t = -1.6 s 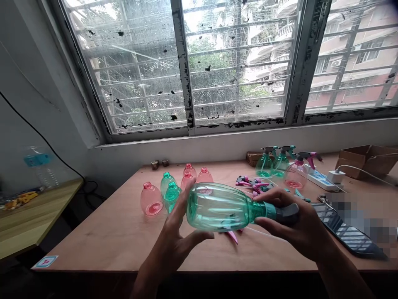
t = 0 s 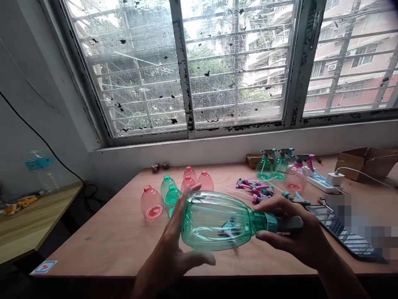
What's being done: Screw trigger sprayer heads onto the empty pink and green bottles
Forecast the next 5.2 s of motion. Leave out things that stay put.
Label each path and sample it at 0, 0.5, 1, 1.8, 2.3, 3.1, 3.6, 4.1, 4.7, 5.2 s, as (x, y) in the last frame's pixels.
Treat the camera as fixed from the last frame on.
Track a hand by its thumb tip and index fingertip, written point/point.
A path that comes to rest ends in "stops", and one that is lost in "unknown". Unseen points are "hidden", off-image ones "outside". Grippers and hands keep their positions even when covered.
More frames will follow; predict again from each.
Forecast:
green spray bottle with grey and teal trigger head: (223, 221) (223, 225) (224, 223) (226, 224) (227, 218) (226, 211) (228, 206) (228, 209) (225, 210) (225, 211)
left hand: (214, 262)/(190, 191) (208, 253)/(187, 194) (203, 250)/(183, 199) (212, 252)/(186, 192) (209, 248)/(190, 195) (212, 230)/(191, 186) (210, 230)/(192, 188) (213, 236)/(190, 189) (212, 241)/(188, 188) (217, 236)/(193, 186)
right hand: (252, 233)/(254, 215) (254, 235)/(256, 216) (255, 237)/(257, 219) (264, 234)/(261, 217) (261, 222)/(259, 212) (259, 215)/(256, 207) (255, 209)/(255, 202) (258, 209)/(256, 202) (255, 214)/(254, 206) (253, 213)/(252, 206)

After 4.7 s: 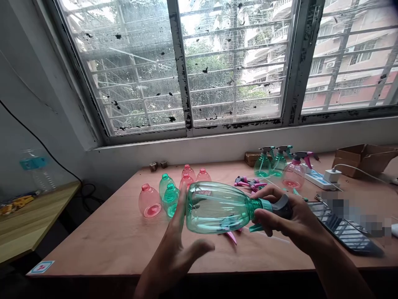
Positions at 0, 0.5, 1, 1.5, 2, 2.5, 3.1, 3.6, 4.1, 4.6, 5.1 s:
green spray bottle with grey and teal trigger head: (223, 208) (223, 208) (219, 208) (213, 203) (220, 207) (217, 208) (215, 203) (219, 201) (218, 201) (222, 201) (222, 202)
left hand: (209, 239)/(185, 186) (215, 233)/(190, 184) (207, 225)/(187, 184) (203, 226)/(178, 181) (200, 227)/(194, 188) (199, 227)/(185, 183) (197, 217)/(183, 182) (203, 222)/(185, 182) (204, 220)/(186, 180) (206, 218)/(190, 184) (209, 215)/(193, 185)
right hand: (253, 211)/(252, 203) (251, 210)/(250, 203) (247, 209)/(247, 203) (237, 216)/(239, 205) (245, 214)/(244, 205) (243, 218)/(241, 206) (240, 216)/(240, 207) (245, 212)/(244, 198) (244, 210)/(244, 197) (245, 202)/(245, 193) (242, 203)/(243, 197)

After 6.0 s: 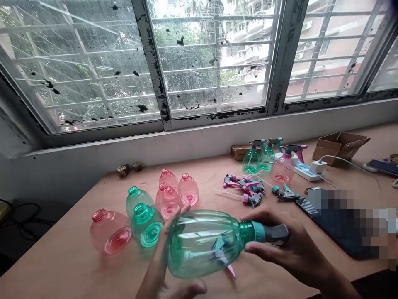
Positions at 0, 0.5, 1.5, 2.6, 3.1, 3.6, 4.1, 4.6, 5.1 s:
green spray bottle with grey and teal trigger head: (211, 243) (214, 242) (223, 244) (228, 254) (231, 254) (233, 257) (232, 263) (231, 262) (226, 262)
left hand: (201, 279)/(180, 211) (199, 274)/(182, 213) (209, 272)/(171, 212) outside/(180, 222) (215, 293)/(171, 226) outside/(173, 225) outside/(188, 224) outside/(186, 224) outside/(168, 226)
right hand: (241, 247)/(241, 228) (248, 252)/(246, 229) (259, 257)/(253, 228) (268, 261)/(264, 230) (274, 262)/(268, 232) (274, 261)/(270, 229) (275, 263)/(268, 232) (274, 265)/(268, 234) (266, 274)/(262, 242)

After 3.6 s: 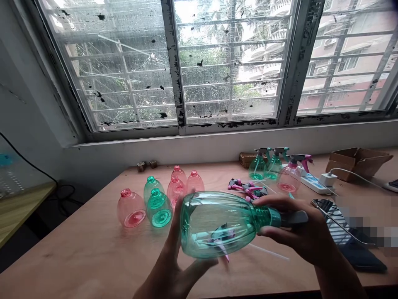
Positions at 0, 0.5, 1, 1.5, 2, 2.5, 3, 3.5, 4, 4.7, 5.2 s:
green spray bottle with grey and teal trigger head: (223, 223) (222, 227) (221, 226) (217, 225) (220, 223) (221, 223) (225, 232) (230, 226) stops
left hand: (212, 252)/(181, 198) (222, 266)/(192, 199) (217, 258)/(191, 199) (208, 254)/(178, 195) (209, 250)/(181, 195) (206, 248)/(179, 194) (204, 272)/(198, 205) (199, 261)/(182, 202) (195, 262)/(186, 204) (198, 255)/(187, 204) (201, 258)/(192, 206)
right hand: (254, 229)/(255, 208) (255, 232)/(253, 211) (254, 233)/(253, 212) (248, 240)/(247, 216) (251, 234)/(250, 214) (252, 235)/(252, 216) (258, 239)/(255, 217) (262, 232)/(257, 212) (263, 233)/(261, 213) (259, 233)/(257, 212) (259, 236)/(258, 216)

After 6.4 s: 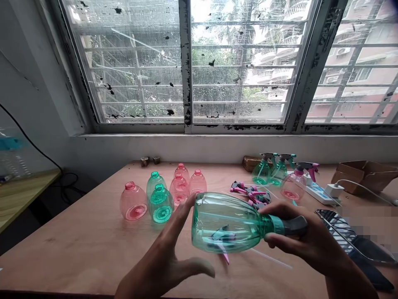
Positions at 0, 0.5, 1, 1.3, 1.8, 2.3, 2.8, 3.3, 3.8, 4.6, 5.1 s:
green spray bottle with grey and teal trigger head: (232, 223) (231, 228) (229, 232) (230, 231) (227, 227) (224, 222) (219, 219) (221, 221) (227, 222) (227, 230) (211, 247)
left hand: (209, 266)/(190, 196) (206, 280)/(186, 198) (201, 278)/(190, 199) (202, 276)/(185, 202) (208, 275)/(187, 195) (207, 256)/(189, 193) (202, 247)/(187, 190) (198, 249)/(186, 194) (198, 247)/(190, 198) (199, 257)/(191, 202) (189, 269)/(194, 207)
right hand: (261, 237)/(258, 219) (261, 245)/(261, 220) (262, 246)/(260, 222) (264, 242)/(261, 222) (257, 240)/(256, 222) (252, 228)/(249, 216) (245, 228)/(244, 218) (249, 235)/(249, 219) (254, 232)/(249, 214) (257, 235)/(253, 220) (253, 264)/(244, 238)

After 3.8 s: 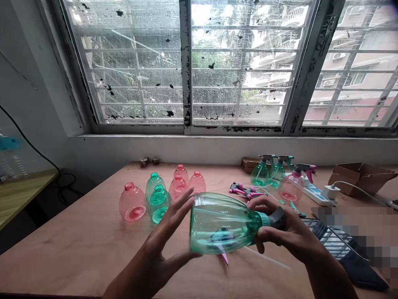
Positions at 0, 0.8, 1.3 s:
green spray bottle with grey and teal trigger head: (227, 223) (227, 231) (211, 247)
left hand: (198, 247)/(191, 199) (199, 258)/(191, 203) (190, 268)/(195, 208)
right hand: (253, 232)/(248, 215) (256, 235)/(252, 221) (252, 264)/(244, 239)

